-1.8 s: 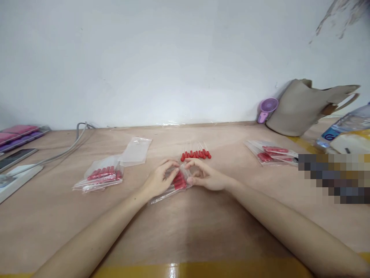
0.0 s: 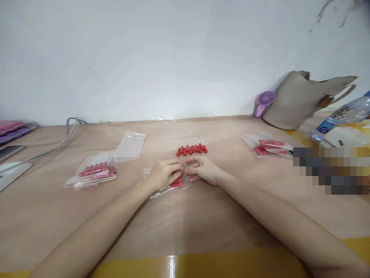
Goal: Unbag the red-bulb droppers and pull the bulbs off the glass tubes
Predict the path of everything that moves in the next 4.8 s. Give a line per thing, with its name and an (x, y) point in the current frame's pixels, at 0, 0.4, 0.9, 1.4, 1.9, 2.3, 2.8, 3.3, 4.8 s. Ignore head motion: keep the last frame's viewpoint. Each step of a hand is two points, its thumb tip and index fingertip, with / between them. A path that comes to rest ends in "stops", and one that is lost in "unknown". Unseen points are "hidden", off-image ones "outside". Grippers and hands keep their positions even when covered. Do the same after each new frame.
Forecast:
clear zip bag: (170, 184) (171, 184) (170, 187) (170, 183) (176, 178) (178, 172) (176, 174) (176, 174) (175, 170)
few red-bulb droppers: hidden hidden hidden hidden hidden hidden hidden (187, 169) (215, 142)
left hand: (181, 171)/(184, 172) (180, 169)/(184, 172) (182, 171)/(183, 174) (176, 164)/(180, 166) (177, 191)/(179, 163) (177, 181)/(179, 160) (177, 180)/(180, 165) (177, 179)/(179, 165) (172, 175)/(173, 166)
right hand: (185, 173)/(186, 163) (184, 172)/(184, 162) (184, 172)/(185, 163) (186, 170)/(184, 168) (185, 173)/(180, 173) (185, 174)/(184, 167) (186, 179)/(183, 171) (186, 178)/(181, 172) (216, 145)/(212, 144)

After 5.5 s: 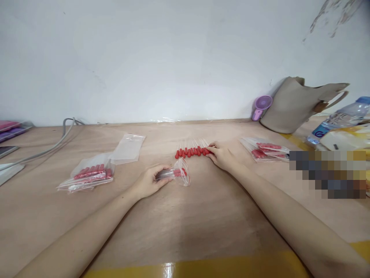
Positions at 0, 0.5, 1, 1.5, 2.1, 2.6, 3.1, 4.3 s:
clear zip bag: (173, 174) (174, 173) (174, 173) (174, 173) (175, 178) (179, 184) (182, 181) (184, 178)
few red-bulb droppers: hidden hidden hidden hidden (181, 177) (189, 180) (192, 173) (202, 148)
left hand: (171, 178)/(172, 169) (171, 178)/(172, 169) (171, 178)/(171, 169) (171, 178)/(172, 169) (174, 183)/(177, 171) (176, 198)/(182, 167) (174, 184)/(182, 166) (177, 186)/(185, 173)
right hand: (208, 154)/(204, 153) (208, 156)/(207, 150) (208, 156)/(208, 148) (207, 156)/(208, 146) (184, 181)/(179, 173) (190, 191)/(193, 182) (196, 176)/(193, 171) (205, 151)/(199, 149)

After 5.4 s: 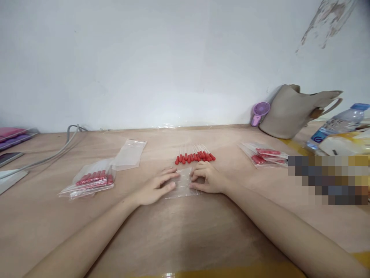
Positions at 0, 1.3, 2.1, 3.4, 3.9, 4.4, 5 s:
clear zip bag: (182, 185) (134, 154) (130, 155) stops
clear zip bag: (266, 152) (269, 135) (176, 188) (173, 194) (174, 196) (178, 195) (179, 195)
left hand: (175, 183)/(181, 174) (133, 158)/(131, 154) (174, 173)/(174, 163) (186, 183)/(194, 180) (187, 180)/(187, 184) (185, 179)/(188, 183) (186, 180)/(190, 181)
right hand: (191, 187)/(194, 184) (274, 127)/(275, 126) (197, 206)/(192, 193) (188, 184)/(188, 174) (187, 183)/(184, 175) (188, 184)/(190, 187) (187, 179)/(194, 184)

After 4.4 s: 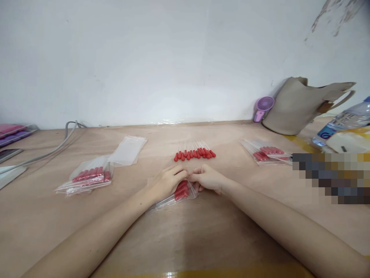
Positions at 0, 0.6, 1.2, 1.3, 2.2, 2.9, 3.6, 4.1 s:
clear zip bag: (175, 193) (175, 194) (175, 190) (175, 190) (183, 183) (183, 184) (184, 181) (185, 180)
few red-bulb droppers: hidden hidden hidden hidden hidden (188, 182) (195, 171) (201, 168)
left hand: (184, 176)/(187, 180) (185, 177)/(189, 178) (178, 171)/(187, 173) (178, 171)/(185, 173) (180, 193)/(182, 170) (180, 192)/(184, 174) stops
right hand: (187, 181)/(189, 185) (186, 176)/(193, 182) (194, 176)/(195, 175) (195, 177)/(195, 173) (193, 195)/(183, 179) (190, 192)/(186, 181) (198, 172)/(197, 170) (211, 162)/(209, 161)

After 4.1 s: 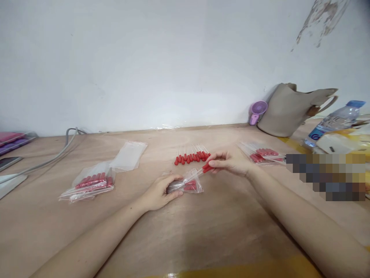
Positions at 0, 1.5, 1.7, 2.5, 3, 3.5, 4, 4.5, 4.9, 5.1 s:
clear zip bag: (186, 184) (186, 185) (186, 186) (186, 182) (176, 187) stops
few red-bulb droppers: (201, 171) (204, 156) (204, 156) hidden hidden hidden hidden hidden hidden hidden
few red-bulb droppers: (190, 185) (189, 187) (190, 188) (202, 171) (205, 141) (178, 153) (182, 155) hidden hidden hidden
left hand: (183, 192)/(185, 179) (182, 192)/(185, 176) (182, 200)/(185, 178) (182, 193)/(185, 176) (174, 168)/(171, 158) (184, 164)/(180, 148) (185, 161)/(183, 150) (178, 171)/(178, 166) stops
right hand: (211, 165)/(209, 164) (203, 169)/(204, 172) (196, 187)/(197, 185) (208, 171)/(207, 166) (212, 142)/(210, 136) (182, 157)/(180, 158) (201, 150)/(202, 147) (192, 155)/(189, 153) (193, 156)/(190, 154) (199, 154)/(193, 155)

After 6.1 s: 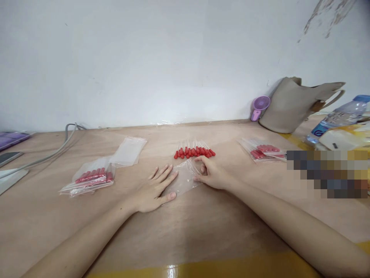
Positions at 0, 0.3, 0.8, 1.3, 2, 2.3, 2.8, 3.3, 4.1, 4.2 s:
clear zip bag: (183, 178) (178, 181) (133, 147) (124, 151) stops
clear zip bag: (264, 148) (264, 148) (255, 136) (247, 124) (175, 190) stops
left hand: (174, 195)/(179, 173) (174, 171)/(170, 168) (125, 145)/(124, 141) (124, 142)/(124, 139) (183, 175)/(189, 168) (190, 183)/(193, 170) (189, 185)/(194, 170) (186, 178)/(191, 178) stops
right hand: (195, 177)/(194, 161) (189, 180)/(188, 175) unknown

